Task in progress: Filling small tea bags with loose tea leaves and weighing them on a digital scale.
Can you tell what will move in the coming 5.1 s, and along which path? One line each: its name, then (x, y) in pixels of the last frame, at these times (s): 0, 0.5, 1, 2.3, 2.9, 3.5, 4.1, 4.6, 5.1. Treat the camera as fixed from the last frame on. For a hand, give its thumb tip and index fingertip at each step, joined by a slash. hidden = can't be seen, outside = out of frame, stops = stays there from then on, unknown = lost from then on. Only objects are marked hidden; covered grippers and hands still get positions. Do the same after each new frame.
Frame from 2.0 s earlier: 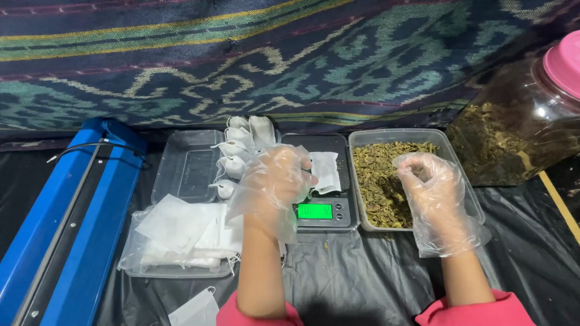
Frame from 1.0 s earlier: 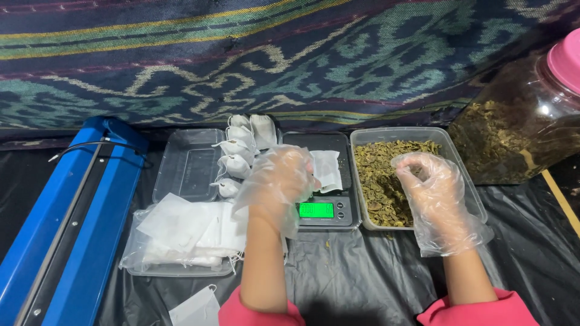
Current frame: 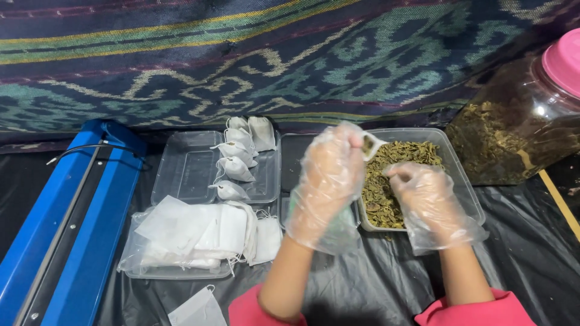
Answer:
white drawstring tea bag: (372, 148) (387, 170) (386, 171) (391, 171) (389, 172) (390, 171) (387, 169) stops
left hand: (354, 145)/(361, 158) (366, 173)/(372, 176) (368, 158)/(367, 154) (379, 168)/(380, 165) (381, 167)/(380, 161) (383, 157)/(379, 154) (378, 159)/(374, 163) (382, 163)/(375, 155) (379, 166)/(376, 157)
right hand: (389, 178)/(387, 175) (391, 191)/(398, 184) (392, 187)/(393, 187) (400, 171)/(399, 165) (398, 174)/(399, 157) (400, 166)/(396, 167) (418, 178)/(395, 172) (397, 178)/(391, 178) (391, 171)/(395, 176)

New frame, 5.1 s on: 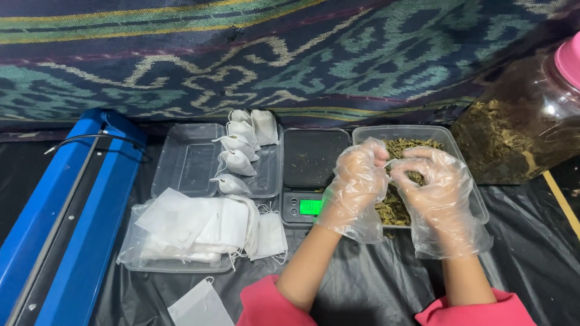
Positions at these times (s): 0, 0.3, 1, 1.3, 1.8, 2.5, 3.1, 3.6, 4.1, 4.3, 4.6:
left hand: (383, 162)/(381, 153) (391, 163)/(379, 150) (381, 160)/(373, 146) (371, 163)/(368, 146) (379, 164)/(386, 158) (381, 161)/(390, 165) (381, 164)/(387, 159) (374, 164)/(383, 153) (379, 165)/(377, 147) (383, 161)/(376, 150) (383, 163)/(374, 155)
right hand: (396, 168)/(400, 173) (388, 175)/(388, 178) (375, 182)/(389, 185) (387, 191)/(394, 190) (421, 160)/(429, 150) (418, 162)/(411, 154) (423, 170)/(400, 164) (434, 176)/(409, 162) (392, 192)/(391, 179) (389, 190)/(388, 181) (402, 191)/(398, 186)

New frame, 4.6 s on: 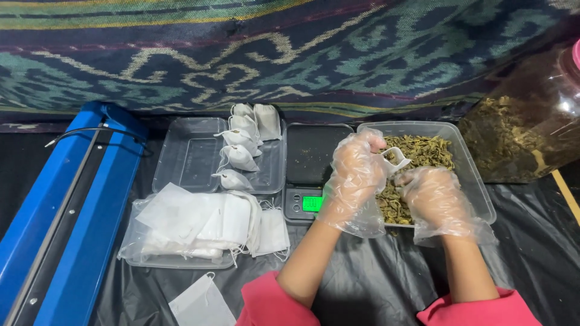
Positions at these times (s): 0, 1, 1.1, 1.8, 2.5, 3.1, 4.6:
left hand: (388, 160)/(379, 152) (380, 166)/(394, 155) (380, 165)/(393, 155) (378, 164)/(389, 158) (379, 160)/(386, 138) (381, 157)/(386, 142) (390, 161)/(394, 161)
right hand: (406, 189)/(403, 184) (419, 159)/(406, 155) (433, 169)/(407, 156) (423, 172)/(402, 161) (420, 175)/(402, 164) (398, 165)/(402, 162) (415, 163)/(412, 165)

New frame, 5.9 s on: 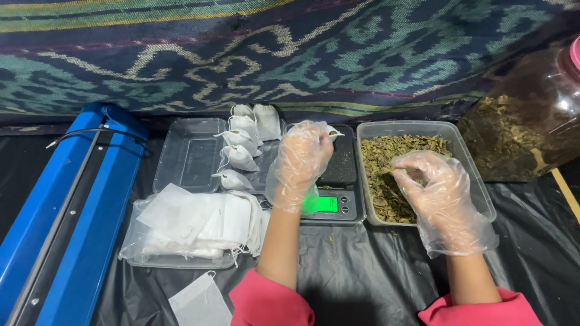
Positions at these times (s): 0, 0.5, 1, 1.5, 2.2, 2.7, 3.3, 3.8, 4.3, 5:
white drawstring tea bag: (333, 136) (330, 144) (328, 147) (330, 147) (330, 147) (330, 147) (360, 146) (411, 157) (394, 165) (393, 156)
left hand: (320, 133)/(323, 140) (316, 154)/(324, 156) (314, 160)/(319, 165) (310, 157)/(320, 160) (306, 163)/(316, 152) (284, 157)/(294, 167) (363, 135)/(364, 142) (410, 147)/(410, 151) (391, 152)/(391, 163) (392, 151)/(391, 160)
right hand: (398, 170)/(395, 169) (393, 173)/(389, 171) (392, 175)/(388, 173) (391, 175)/(387, 173) (390, 177)/(387, 174) (390, 177)/(387, 174) (394, 170)/(397, 161) (420, 163)/(421, 160) (417, 164)/(413, 163) (424, 170)/(423, 175)

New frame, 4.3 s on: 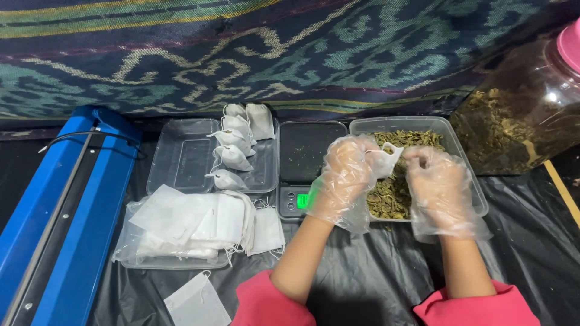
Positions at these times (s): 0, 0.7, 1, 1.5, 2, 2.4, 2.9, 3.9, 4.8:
white drawstring tea bag: (385, 160) (384, 151) (382, 145) (384, 147) (385, 148) (386, 149) (384, 150) (401, 162) (398, 162)
left hand: (382, 147)/(381, 157) (383, 146)/(382, 155) (381, 147)/(380, 155) (381, 145)/(380, 152) (381, 146)/(379, 153) (381, 147)/(379, 152) (381, 146)/(378, 151) (398, 157)/(394, 160) (397, 158)/(393, 159)
right hand: (409, 159)/(406, 157) (417, 165)/(416, 169) (410, 170)/(396, 164) (415, 175)/(395, 164) (414, 172)/(404, 164) (403, 162)/(390, 158) (385, 178)/(391, 172) (420, 150)/(427, 142) (418, 154)/(412, 151)

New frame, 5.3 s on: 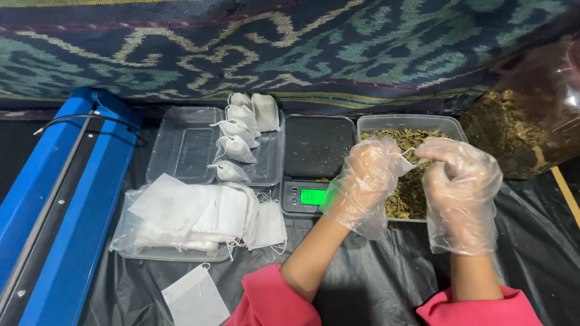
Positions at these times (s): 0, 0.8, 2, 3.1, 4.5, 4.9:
white drawstring tea bag: (407, 163) (406, 164) (404, 163) (401, 158) (401, 158) (403, 152)
left hand: (404, 162)/(399, 162) (404, 163)/(397, 161) (401, 164)/(395, 160) (401, 166)/(393, 159) (403, 161)/(394, 153) (403, 156)/(408, 152)
right hand: (444, 168)/(419, 156) (420, 157)/(415, 152) (427, 169)/(405, 157) (403, 161)/(409, 154) (422, 162)/(411, 160) (425, 166)/(417, 168)

